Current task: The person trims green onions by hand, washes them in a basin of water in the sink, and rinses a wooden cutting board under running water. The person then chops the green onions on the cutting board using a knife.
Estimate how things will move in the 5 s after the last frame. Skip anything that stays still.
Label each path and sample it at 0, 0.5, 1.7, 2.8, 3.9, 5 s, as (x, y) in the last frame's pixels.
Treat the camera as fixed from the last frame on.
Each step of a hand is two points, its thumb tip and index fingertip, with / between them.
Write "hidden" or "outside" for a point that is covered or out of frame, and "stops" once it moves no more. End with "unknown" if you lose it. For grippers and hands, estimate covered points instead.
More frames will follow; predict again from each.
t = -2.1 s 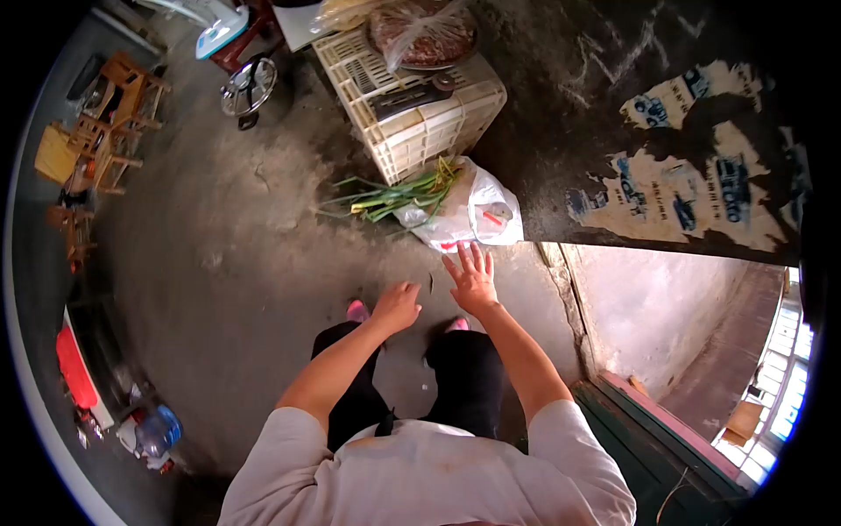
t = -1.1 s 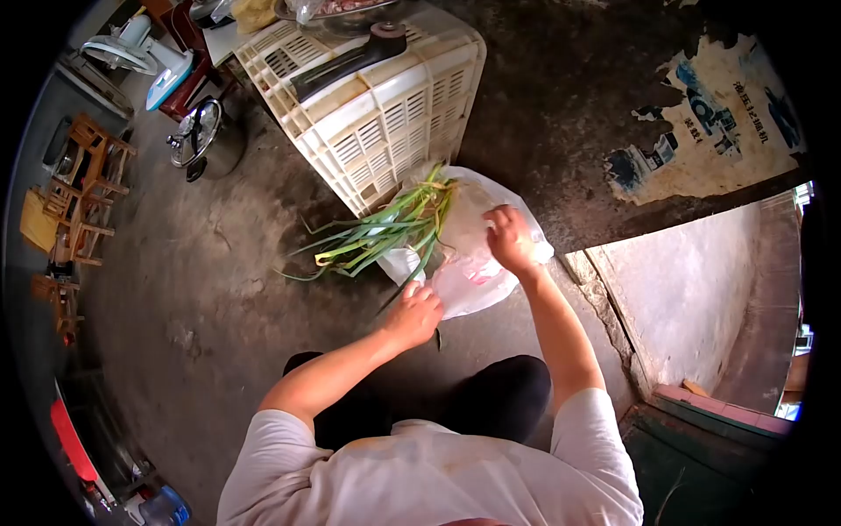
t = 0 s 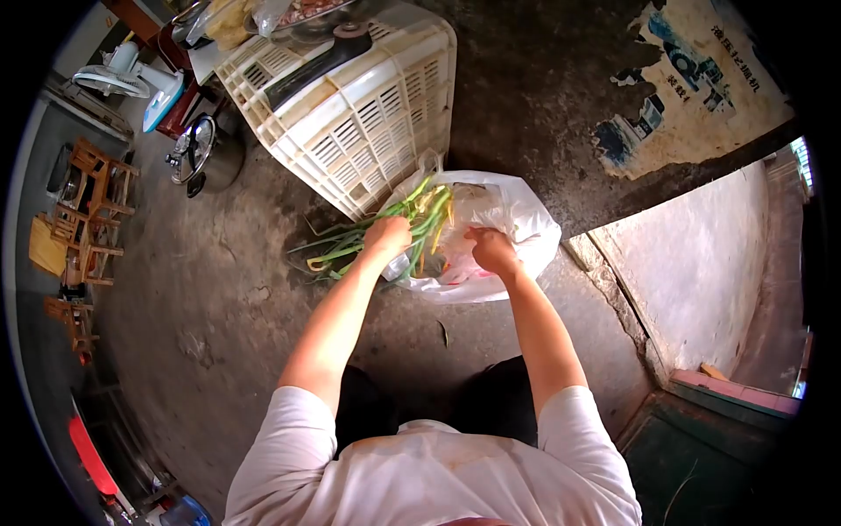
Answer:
bunch of green onions: (390, 229) (395, 235) (331, 241) (367, 280) (337, 235) (295, 230)
white plastic bag: (481, 237) (441, 236) stops
crumpled clear plastic wrapper: (473, 224) (457, 217) stops
left hand: (404, 234)/(402, 234) (405, 249)/(409, 248) (277, 219)/(286, 202) (385, 279)/(393, 284) (296, 209)/(310, 206) (252, 216)/(257, 215)
right hand: (479, 245)/(465, 236) (437, 232)/(431, 226) (397, 273)/(380, 252) (460, 202)/(459, 191) (370, 282)/(377, 288) (382, 270)/(385, 272)

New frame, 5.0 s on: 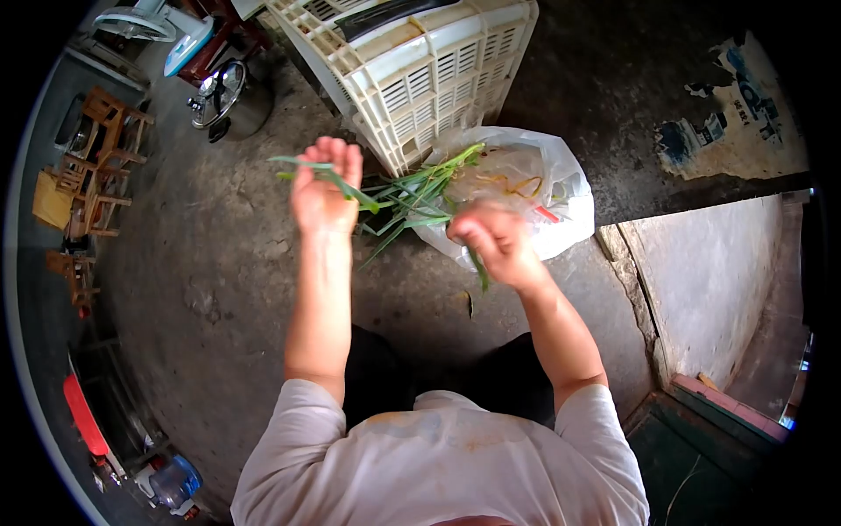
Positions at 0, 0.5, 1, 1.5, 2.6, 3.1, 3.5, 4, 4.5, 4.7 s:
bunch of green onions: (335, 180) (305, 180) (307, 191) (406, 204) (364, 210) (400, 221) (410, 217) (421, 220) (417, 216) (420, 212)
left hand: (300, 155)/(309, 153) (280, 150)/(295, 145) (300, 155)/(313, 153) (419, 186)/(424, 168) (379, 172)/(385, 164) (420, 193)/(430, 185) (437, 213)/(441, 194) (450, 218)/(449, 197) (439, 217)/(436, 202) (439, 216)/(431, 204)
right hand: (461, 225)/(459, 229) (498, 162)/(496, 155) (476, 161)/(472, 157) (504, 171)/(485, 163) (453, 291)/(465, 285) (500, 246)/(498, 240) (512, 184)/(529, 158) (447, 193)/(446, 178) (445, 200)/(448, 187) (452, 198)/(451, 182)

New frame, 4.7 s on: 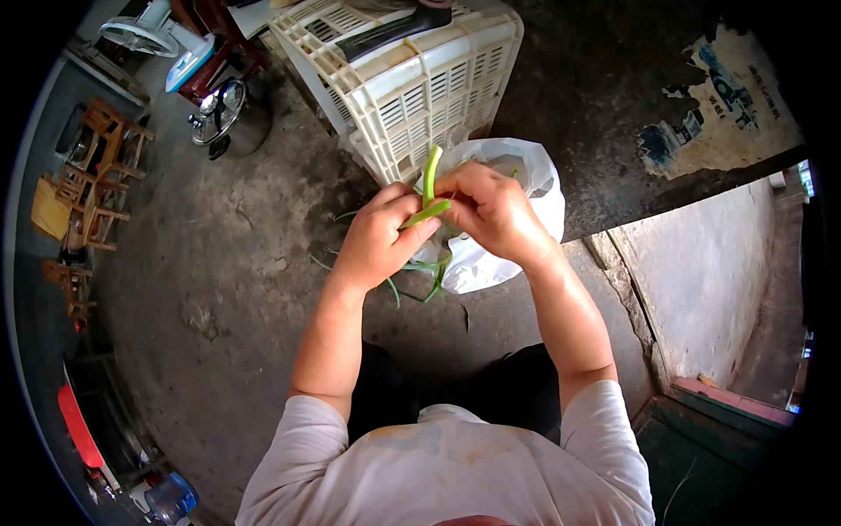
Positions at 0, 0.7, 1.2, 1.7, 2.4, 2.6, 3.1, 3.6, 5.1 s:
bunch of green onions: (417, 220) (429, 222) (431, 218) (420, 229) (378, 184) (313, 119) (234, 170) (264, 142) (281, 144)
left hand: (434, 223)/(427, 212) (449, 227)/(436, 215) (450, 220)/(441, 206) (440, 221)/(437, 201) (382, 144)/(390, 110) (238, 44)/(287, 39) (116, 126)/(128, 115) (151, 80)/(181, 76) (194, 82)/(258, 71)
right hand: (446, 206)/(445, 191) (460, 210)/(461, 199) (465, 203)/(470, 197) (457, 210)/(448, 191) (421, 199)/(409, 177) (416, 182)/(400, 168) (475, 162)/(458, 157) (405, 211)/(402, 177) (465, 227)/(458, 246)

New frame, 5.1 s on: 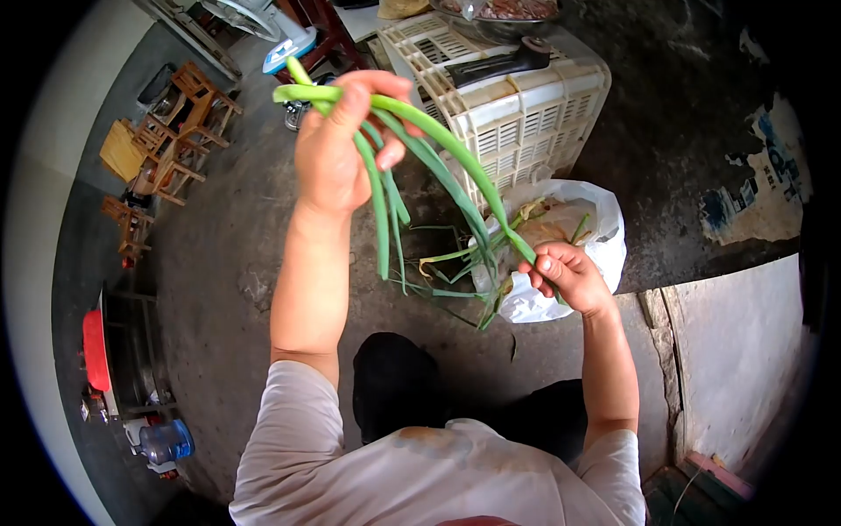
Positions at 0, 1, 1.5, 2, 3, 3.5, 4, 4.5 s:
bunch of green onions: (401, 151) (377, 188) (346, 201) (336, 222) (473, 247) (476, 256) (478, 254) (453, 244)
left hand: (343, 80)/(397, 86) (243, 133)/(256, 140) (241, 178)/(255, 179) (275, 206)/(305, 214) (510, 236)/(512, 207) (503, 240)/(506, 230) (502, 242)/(511, 240) (478, 233)/(482, 227)
right hand: (538, 257)/(528, 273) (530, 287)/(517, 264) (655, 170)/(638, 169) (553, 236)/(564, 224) (569, 220)/(561, 199) (590, 182)/(588, 181) (536, 235)/(530, 220) (596, 204)/(598, 195)

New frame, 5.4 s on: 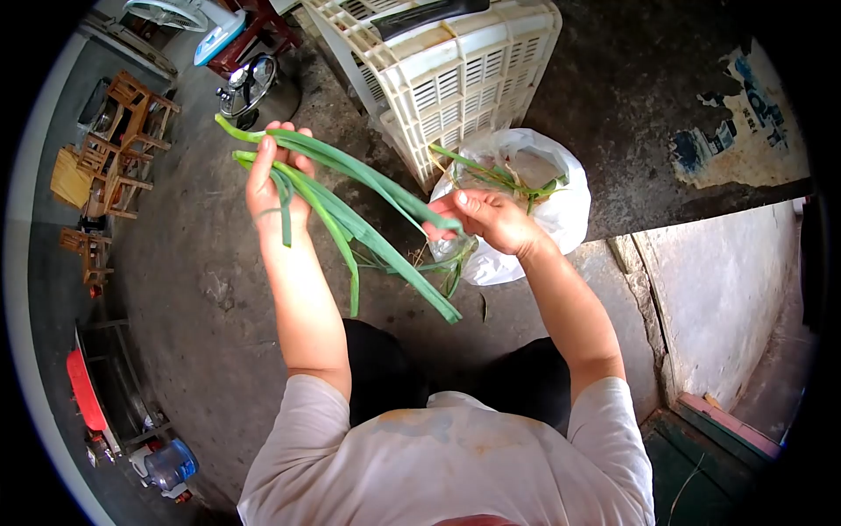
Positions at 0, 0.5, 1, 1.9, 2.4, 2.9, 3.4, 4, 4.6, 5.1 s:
bunch of green onions: (328, 195) (307, 192) (307, 199) (318, 193) (287, 197) (284, 204) (384, 218) (426, 219) (395, 208) (404, 210)
left hand: (265, 141)/(274, 126) (247, 160)/(259, 141) (233, 167)/(242, 148) (247, 156)/(255, 140) (208, 177)/(214, 158) (269, 171)/(273, 151) (418, 211)/(422, 181) (445, 214)/(448, 198) (423, 190)/(426, 172) (424, 191)/(424, 180)
right hand: (460, 193)/(433, 208) (442, 207)/(435, 168) (442, 232)/(440, 228) (462, 217)/(444, 234) (553, 130)/(540, 130) (474, 244)/(474, 242) (479, 205)/(476, 186) (511, 151)/(501, 152) (475, 166)/(464, 154) (450, 145)/(447, 141)

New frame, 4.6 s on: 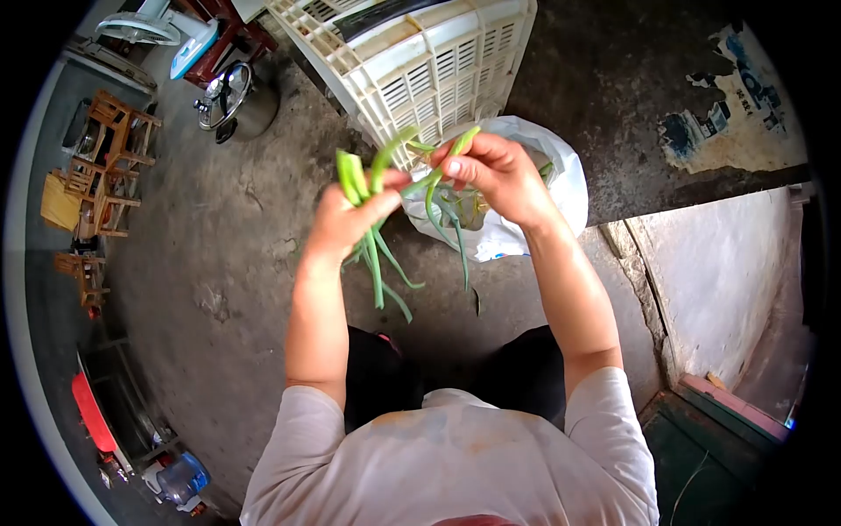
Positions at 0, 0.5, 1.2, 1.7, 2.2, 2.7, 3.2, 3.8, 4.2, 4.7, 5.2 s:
bunch of green onions: (368, 217) (378, 218) (295, 221) (387, 225) (338, 207) (304, 224) (240, 232) (218, 241) (221, 243) (239, 231) (391, 232)
crumpled clear plastic wrapper: hidden hidden (498, 184) (529, 161) (484, 197) stops
small green onion leaf scrap: (477, 301) (477, 301) (477, 301) (477, 301) (477, 301) (477, 301) (463, 303) (451, 302) hidden hidden hidden
left hand: (396, 196)/(400, 176) (398, 197)/(397, 184) (298, 195)/(302, 181) (409, 215)/(415, 196) (350, 188)/(354, 177) (313, 204)/(315, 194) (222, 196)/(215, 189) (199, 213)/(189, 208) (200, 229)/(189, 223) (220, 217)/(214, 212) (406, 221)/(413, 213)
right hand: (447, 168)/(436, 155) (418, 148)/(416, 144) (498, 212)/(502, 199) (554, 185)/(552, 175) (520, 212)/(508, 199) (474, 319)/(476, 311) (469, 305)/(466, 302) (449, 292)/(454, 287) (422, 255)/(423, 255) (395, 264)/(389, 256) (491, 230)/(484, 208)

